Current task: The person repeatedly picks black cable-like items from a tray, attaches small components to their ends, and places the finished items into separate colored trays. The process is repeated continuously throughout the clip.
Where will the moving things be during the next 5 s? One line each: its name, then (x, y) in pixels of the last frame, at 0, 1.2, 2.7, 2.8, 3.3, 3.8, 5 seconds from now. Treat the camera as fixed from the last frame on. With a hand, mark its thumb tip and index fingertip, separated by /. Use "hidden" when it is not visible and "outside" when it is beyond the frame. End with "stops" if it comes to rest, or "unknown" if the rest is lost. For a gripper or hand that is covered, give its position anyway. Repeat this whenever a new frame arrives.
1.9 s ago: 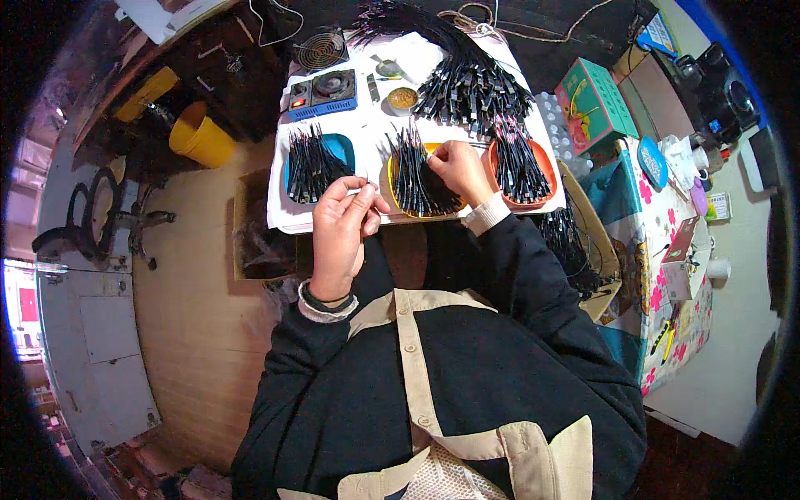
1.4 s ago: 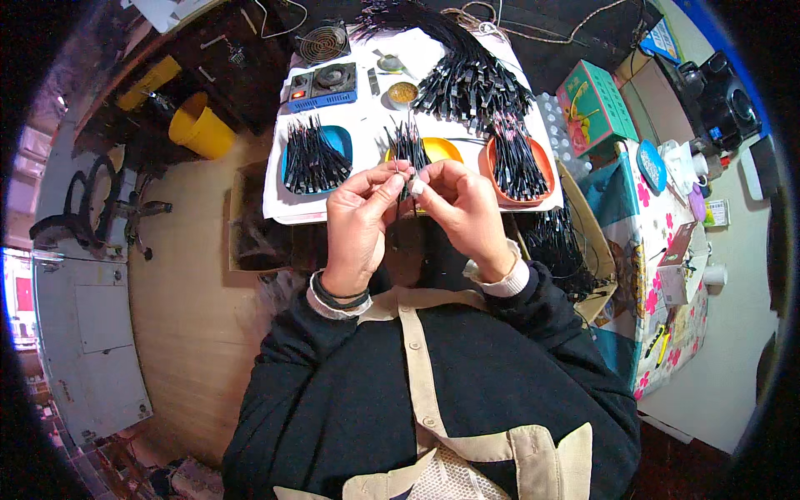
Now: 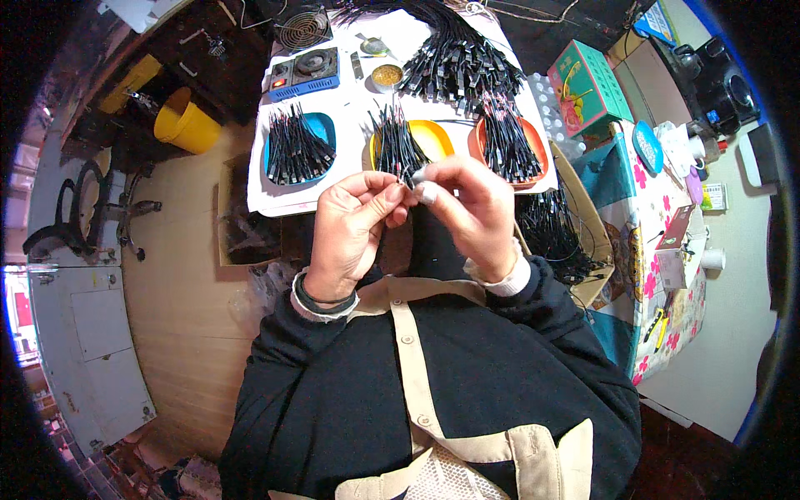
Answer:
short black cable: (406, 196) (435, 185) (419, 187) (415, 189) (422, 175) (427, 194) (355, 189)
short black cable: hidden (530, 143) (427, 177) (422, 179) hidden hidden hidden
left hand: (394, 187)/(400, 182) (432, 183)/(438, 186) (415, 164)/(421, 141) (410, 168)/(417, 145) (412, 175)/(424, 175) (418, 194)/(433, 201) (348, 151)/(368, 153)
right hand: (418, 187)/(420, 176) (529, 127)/(531, 130) (428, 187)/(425, 180) (422, 190)/(419, 183) (437, 177)/(430, 170) (437, 181)/(429, 179) (464, 14)/(470, 27)

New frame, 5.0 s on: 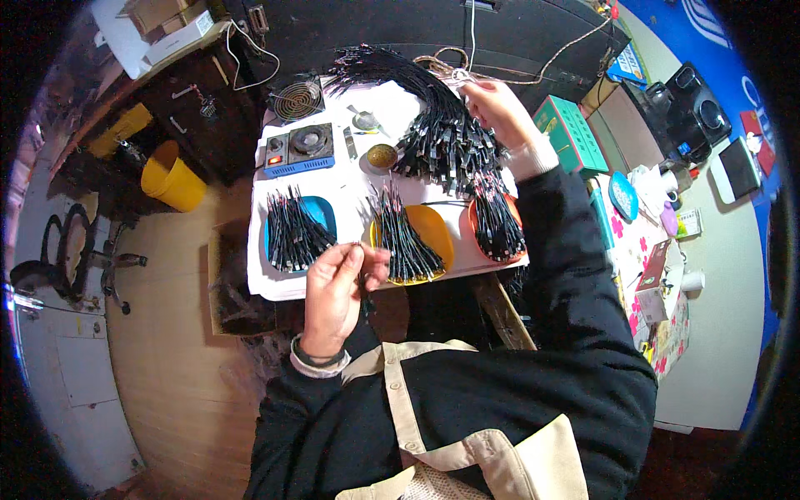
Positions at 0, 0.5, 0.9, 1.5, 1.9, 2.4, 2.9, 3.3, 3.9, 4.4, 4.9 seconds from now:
short black cable: (365, 285) (359, 319) (402, 370) (415, 294) (429, 315) (432, 318) (418, 301) (416, 312) (424, 346) (425, 332) (422, 334)
long black USB cable: (465, 100) (324, 209) (404, 322) hidden hidden hidden hidden hidden hidden hidden hidden
left hand: (357, 249)/(375, 250) (344, 258)/(362, 270) (400, 376)/(402, 381) (410, 297)/(410, 285) (418, 313)/(433, 311) (423, 323)/(433, 323) (413, 309)/(421, 309) (415, 323)/(423, 325) (415, 348)/(418, 357) (417, 345)/(417, 337) (415, 342)/(418, 339)
right hand: (458, 94)/(462, 107) (380, 336)/(384, 332) (416, 288)/(400, 284) (428, 296)/(437, 288) (446, 306)/(438, 297) (440, 303)/(428, 300) (427, 283)/(422, 277) (415, 310)/(433, 308) (443, 346)/(434, 331) (438, 331)/(435, 330) (436, 337)/(436, 327)

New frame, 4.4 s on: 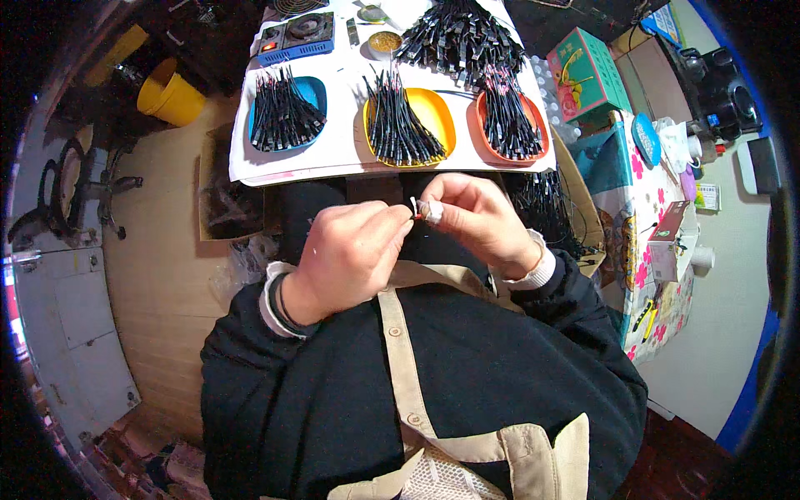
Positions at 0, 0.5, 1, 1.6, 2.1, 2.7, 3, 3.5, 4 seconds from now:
short black cable: (414, 212) (410, 216) (409, 222) (407, 235) (401, 251) (405, 249) (412, 238) (414, 246) (411, 252)
left hand: (403, 228)/(403, 219) (401, 226)/(405, 224) (397, 232)/(399, 227) (393, 239)/(399, 238) (385, 250)/(394, 246) (394, 253)/(402, 246) (395, 239)/(403, 233) (400, 249)/(405, 240) (399, 248)/(413, 243)
right hand: (429, 213)/(426, 212) (428, 224)/(427, 209) (428, 230)/(427, 209) (424, 233)/(415, 209) (448, 224)/(444, 214) (422, 248)/(422, 243) (429, 229)/(425, 228) (426, 239)/(418, 248) (425, 249)/(428, 239)

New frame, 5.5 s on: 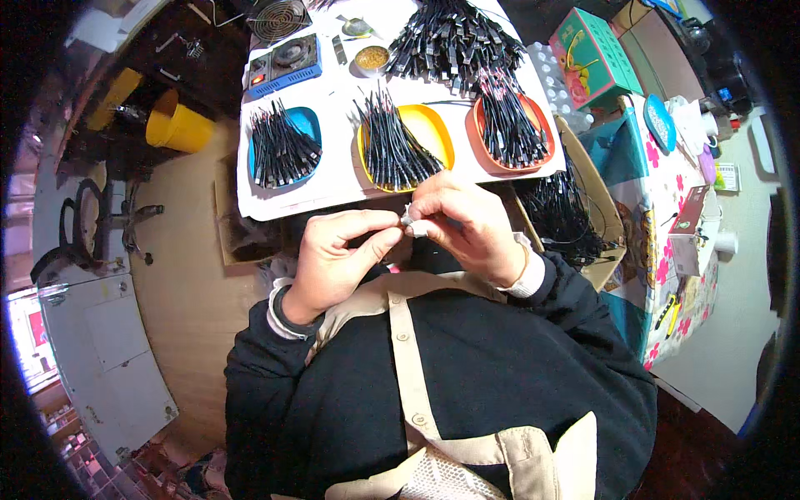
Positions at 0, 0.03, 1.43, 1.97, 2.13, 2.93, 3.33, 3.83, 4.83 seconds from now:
short black cable: (404, 225) (405, 224) (320, 189) (316, 193) (244, 145) (284, 209) (298, 179) hidden hidden
left hand: (395, 236)/(399, 224) (397, 235)/(401, 222) (371, 62)/(370, 59) (295, 51)/(293, 46) (268, 56)/(268, 52) (277, 58)/(278, 59) (272, 74)/(271, 69) (420, 176)/(420, 129) (280, 103)/(268, 110)
right hand: (411, 232)/(413, 214) (412, 230)/(414, 212) (439, 232)/(436, 220) (437, 232)/(434, 218) (437, 232)/(433, 217) (438, 232)/(435, 218) (432, 224)/(426, 210) (543, 227)/(536, 213) (600, 170)/(599, 172)

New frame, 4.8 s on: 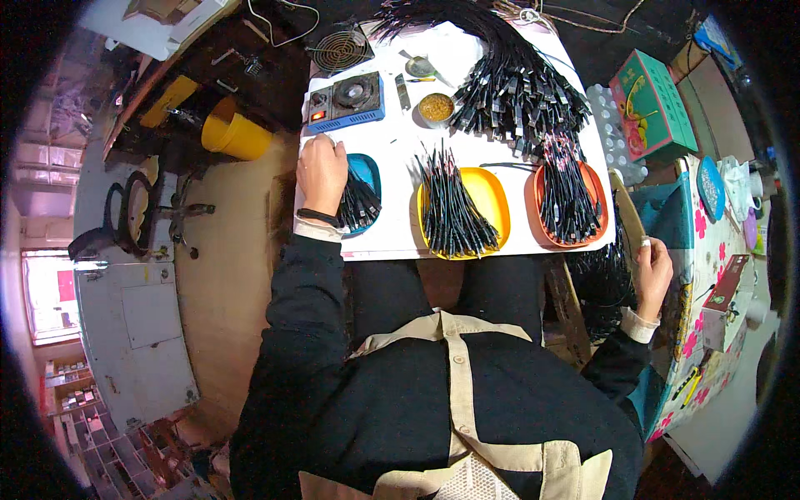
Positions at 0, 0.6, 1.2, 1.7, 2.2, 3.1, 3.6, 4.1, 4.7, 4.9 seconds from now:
short black cable: hidden hidden (338, 171) (349, 221) (406, 276) (436, 281) (440, 292) (447, 291) (474, 241) (478, 239)
short black cable: hidden hidden hidden (463, 192) (439, 271) hidden hidden hidden hidden hidden
left hand: (340, 142)/(328, 148) (346, 168)/(338, 173) (341, 166)/(336, 174) (328, 194)/(326, 192) (400, 245)/(412, 232) (427, 274)/(438, 268) (424, 292)/(437, 288) (438, 291)/(445, 282) (469, 249)/(477, 243) (475, 248)/(483, 244)
right hand: (647, 241)/(646, 241) (539, 223)/(538, 217) (490, 215)/(495, 213) (464, 179)/(472, 178) (437, 259)/(442, 255) (447, 275)/(448, 268) (456, 278)/(449, 273) (454, 278)/(448, 275) (590, 175)/(597, 174) (592, 184)/(597, 188)

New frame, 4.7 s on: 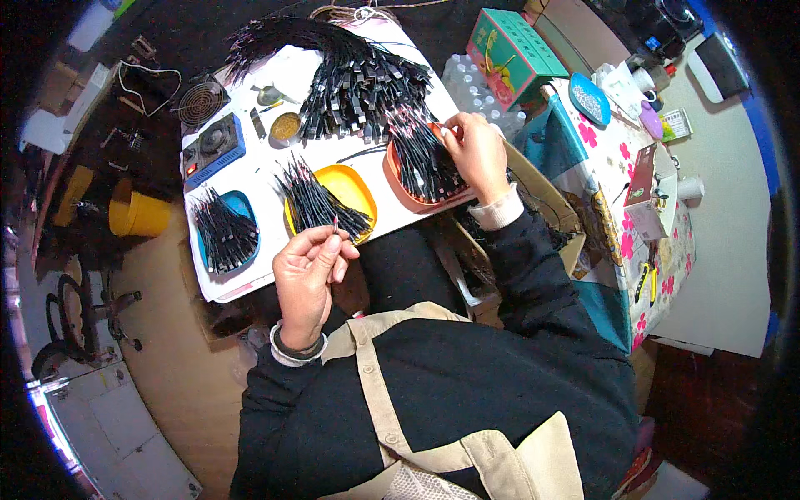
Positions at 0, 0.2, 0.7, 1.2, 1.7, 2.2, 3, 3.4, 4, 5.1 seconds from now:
short black cable: (336, 229) (342, 225) (335, 274) (324, 282) (323, 253) (335, 267) (306, 227) (300, 235) (260, 275) (313, 314)
short black cable: (445, 144) (451, 149) (450, 148) (332, 253) hidden hidden hidden hidden hidden hidden
long black USB cable: hidden hidden hidden hidden hidden hidden (341, 42) (331, 40) (274, 82) (315, 306)
left hand: (333, 237)/(341, 230) (341, 235)/(348, 229) (325, 243)/(334, 233) (307, 254)/(312, 230) (322, 262)/(323, 247) (325, 270)/(338, 260) (303, 240)/(318, 239) (297, 244)/(310, 245) (231, 246)/(244, 237) (311, 324)/(310, 310)
right hand: (445, 131)/(452, 128) (456, 140)/(462, 143) (454, 131)/(458, 136) (346, 274)/(347, 270) (337, 255)/(333, 239) (340, 251)/(334, 252) (342, 40)/(354, 36) (331, 46)/(338, 45) (290, 129)/(310, 116) (320, 321)/(329, 312)

